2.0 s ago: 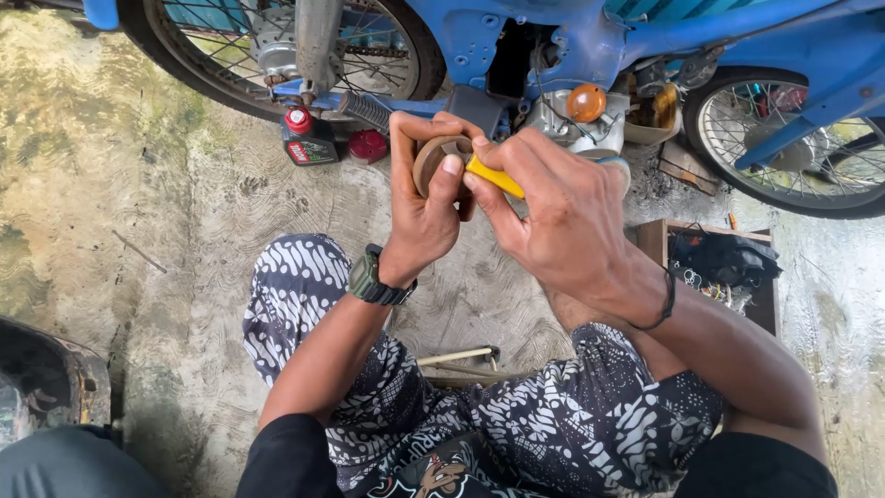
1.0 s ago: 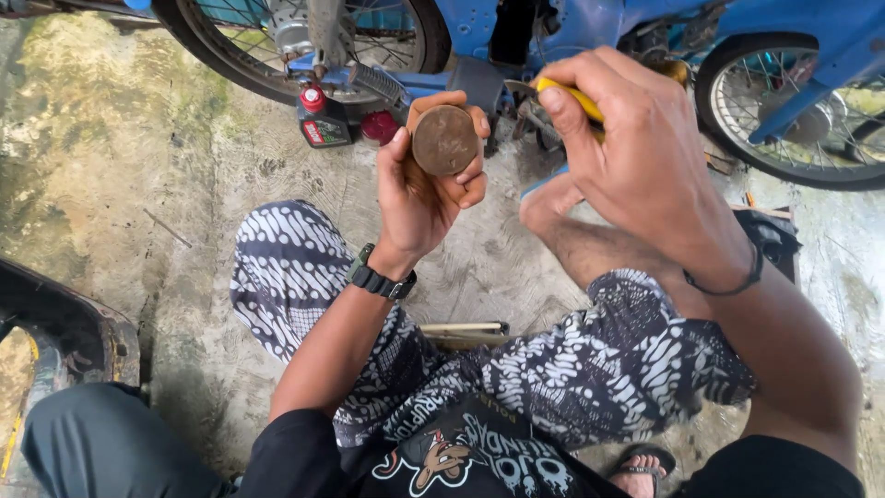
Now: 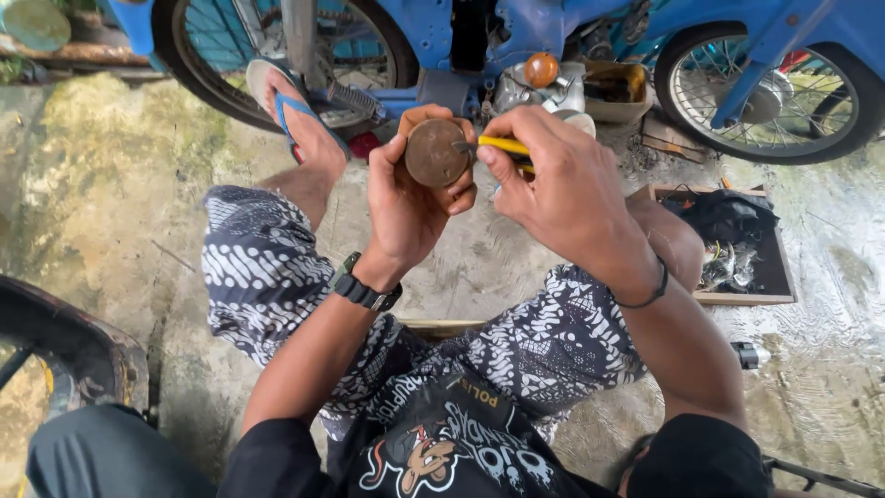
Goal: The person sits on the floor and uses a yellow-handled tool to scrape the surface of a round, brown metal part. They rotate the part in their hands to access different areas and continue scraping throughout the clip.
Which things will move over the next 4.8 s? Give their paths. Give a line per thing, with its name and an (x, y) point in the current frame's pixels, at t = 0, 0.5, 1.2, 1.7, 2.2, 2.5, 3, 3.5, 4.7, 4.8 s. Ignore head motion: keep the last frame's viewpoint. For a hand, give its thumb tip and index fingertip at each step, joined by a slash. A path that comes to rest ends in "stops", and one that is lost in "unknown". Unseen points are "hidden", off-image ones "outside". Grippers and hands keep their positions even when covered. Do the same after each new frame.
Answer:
round brown metal part: (437, 152) (414, 165) (467, 192) (466, 186) (462, 190) (467, 197) (476, 191) (485, 187) (395, 170) (394, 175)
yellow utility knife: (507, 148) (475, 164) (533, 184) (530, 189) (531, 207) (530, 210) (552, 203) (541, 199) (683, 375) (673, 380)
left hand: (405, 134)/(448, 123) (389, 139)/(425, 141) (448, 162)/(474, 168) (443, 159)/(476, 161) (437, 163)/(481, 166) (447, 167)/(482, 174) (455, 162)/(488, 173) (468, 157)/(497, 169) (353, 158)/(400, 141) (359, 164)/(399, 149)
right hand: (484, 150)/(492, 144) (455, 163)/(477, 163) (504, 177)/(533, 181) (502, 182)/(532, 190) (497, 197)/(520, 199) (502, 200)/(526, 204) (518, 200)/(540, 190) (516, 190)/(536, 199) (648, 360)/(688, 355) (641, 366)/(677, 361)

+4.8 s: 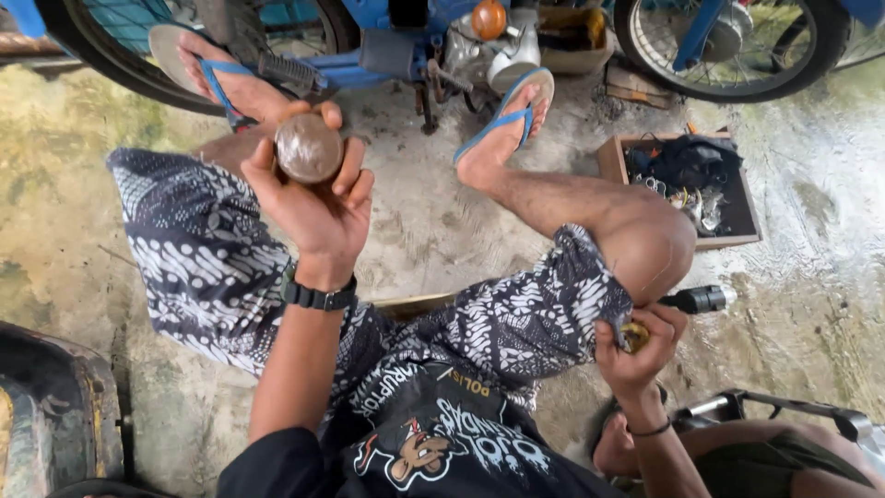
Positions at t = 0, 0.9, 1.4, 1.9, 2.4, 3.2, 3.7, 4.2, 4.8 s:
round brown metal part: (308, 148) (366, 144) (419, 165) (390, 161) (364, 183) (380, 197) (392, 201) (396, 202) (385, 210)
yellow utility knife: (633, 335) (639, 138) (537, 144) (435, 108) (456, 120) (461, 182) (458, 185) (455, 199) (442, 198)
left hand: (266, 138)/(308, 117) (329, 136)/(358, 110) (389, 147)/(422, 139) (357, 142)/(393, 133) (331, 165)/(362, 158) (345, 182)/(379, 169) (360, 186)/(392, 174) (361, 187)/(394, 179) (349, 197)/(382, 185)
right hand: (602, 324)/(637, 315) (610, 137)/(625, 140) (515, 156)/(522, 121) (419, 125)/(416, 102) (437, 134)/(449, 115) (440, 196)/(447, 170) (461, 194)/(476, 196) (457, 209)/(477, 212) (445, 208)/(457, 206)

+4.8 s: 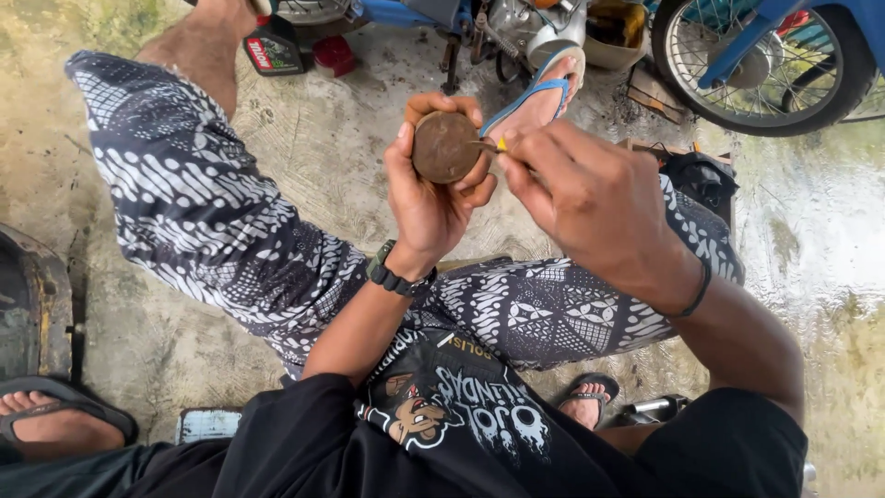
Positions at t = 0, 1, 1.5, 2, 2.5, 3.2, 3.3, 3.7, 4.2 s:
round brown metal part: (447, 147) (415, 146) (416, 151) (423, 147) (432, 156) stops
yellow utility knife: (505, 147) (478, 160) (474, 164) (499, 168) (516, 167) (505, 182) (512, 177) (512, 172) (499, 187)
left hand: (412, 124)/(450, 118) (372, 125)/(412, 115) (377, 124)/(416, 118) (384, 123)/(427, 118) (395, 129)/(435, 124) (405, 130)/(440, 131) (406, 130)/(440, 129) (407, 130)/(441, 131) (397, 133)/(438, 132)
right hand: (505, 159)/(518, 159) (475, 175)/(498, 177) (472, 184)/(495, 183) (480, 179)/(502, 170) (495, 172)/(514, 161) (493, 189)/(516, 194) (498, 183)/(517, 184) (501, 178)/(521, 181) (486, 193)/(514, 198)

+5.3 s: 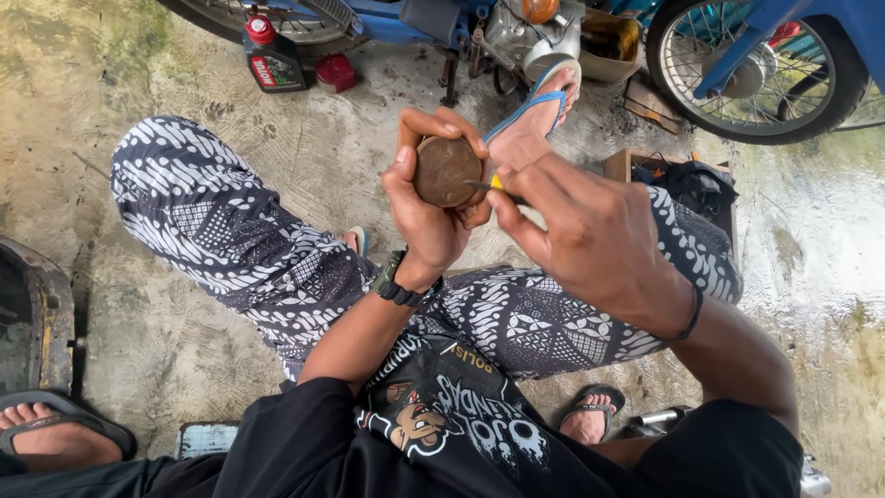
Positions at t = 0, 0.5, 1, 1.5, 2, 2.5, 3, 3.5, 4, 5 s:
round brown metal part: (448, 172) (449, 171) (448, 170) (448, 169) (444, 169) (438, 169) (438, 165) (433, 168) (433, 167) (424, 165)
yellow utility knife: (502, 187) (508, 174) (495, 191) (500, 183) (503, 177) (487, 191) (498, 172) (489, 183) (497, 179) (476, 194)
left hand: (408, 144)/(447, 143) (411, 143)/(450, 145) (408, 145)/(448, 144) (410, 143)/(448, 142) (407, 145)/(446, 144) (399, 152)/(436, 140) (395, 151)/(432, 137) (391, 157)/(427, 140) (390, 158)/(423, 139) (383, 157)/(412, 138)
right hand: (490, 196)/(518, 199) (499, 184)/(527, 189) (486, 199)/(511, 207) (491, 196)/(513, 201) (491, 187)/(522, 191) (478, 199)/(502, 204) (487, 186)/(505, 178) (480, 195)/(510, 207) (485, 193)/(507, 197) (464, 204)/(485, 204)

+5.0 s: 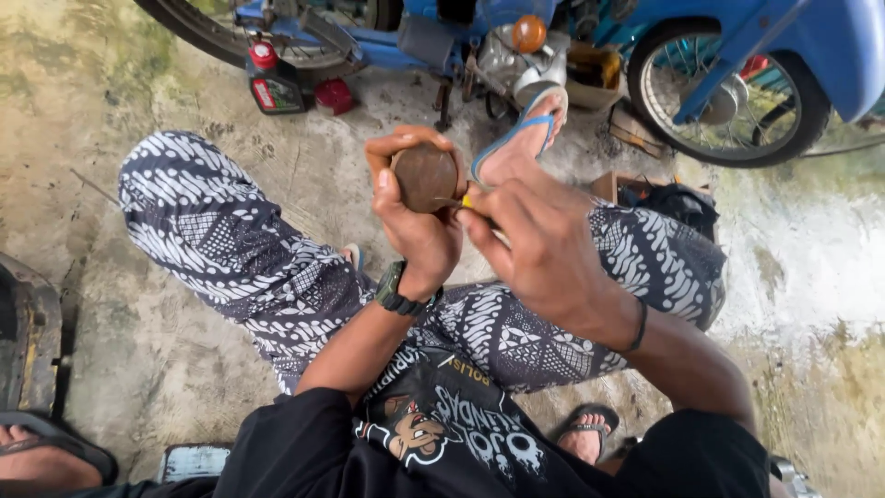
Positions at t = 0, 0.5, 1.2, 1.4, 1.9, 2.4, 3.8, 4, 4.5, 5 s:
round brown metal part: (425, 177) (437, 191) (430, 159) (425, 152) (422, 145) (429, 162) (439, 197) (440, 205) (431, 218) (423, 222)
yellow utility knife: (473, 205) (560, 188) (284, 423) (400, 380) (396, 380) hidden (491, 214) (490, 218) (480, 231) (472, 236)
left hand: (386, 169)/(413, 152) (394, 176)/(428, 163) (408, 137)/(439, 134) (396, 132)/(425, 125) (391, 127)/(422, 118) (392, 148)/(429, 137) (407, 176)/(451, 162) (411, 184)/(450, 170) (404, 200)/(440, 185) (399, 206)/(432, 194)
right hand: (461, 214)/(481, 214) (521, 193)/(537, 175) (146, 371)/(211, 354) (167, 386)/(242, 399) (264, 357)/(289, 347) unknown

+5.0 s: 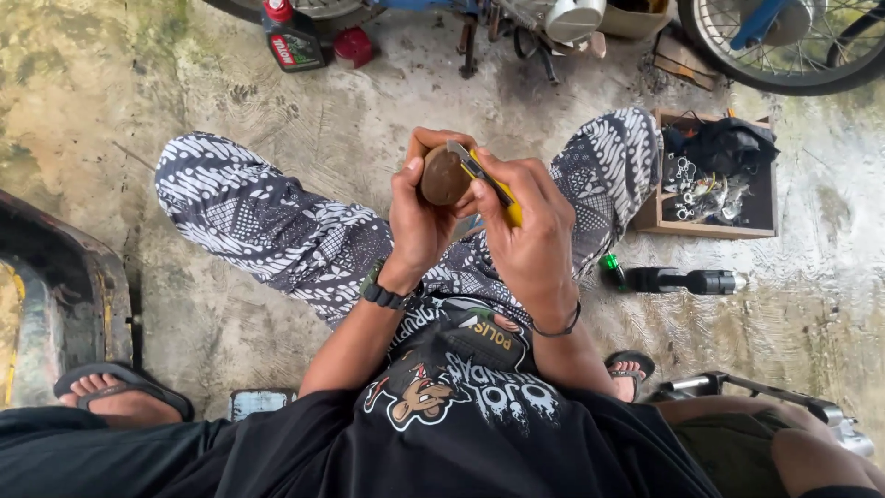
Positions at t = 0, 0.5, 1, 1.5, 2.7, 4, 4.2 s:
round brown metal part: (445, 176) (455, 182) (450, 184) (452, 183) (458, 187) stops
left hand: (421, 161)/(454, 146) (432, 163)/(463, 156) (429, 163)/(461, 155) (432, 166)/(461, 159) (437, 166)/(473, 157) (431, 167)/(463, 161) (432, 164)/(461, 158)
right hand: (480, 183)/(479, 161) (479, 191)/(478, 182) (481, 189)/(480, 184) (477, 190)/(477, 188) (492, 191)/(495, 187) (484, 194)/(489, 192) (489, 187)/(493, 186)

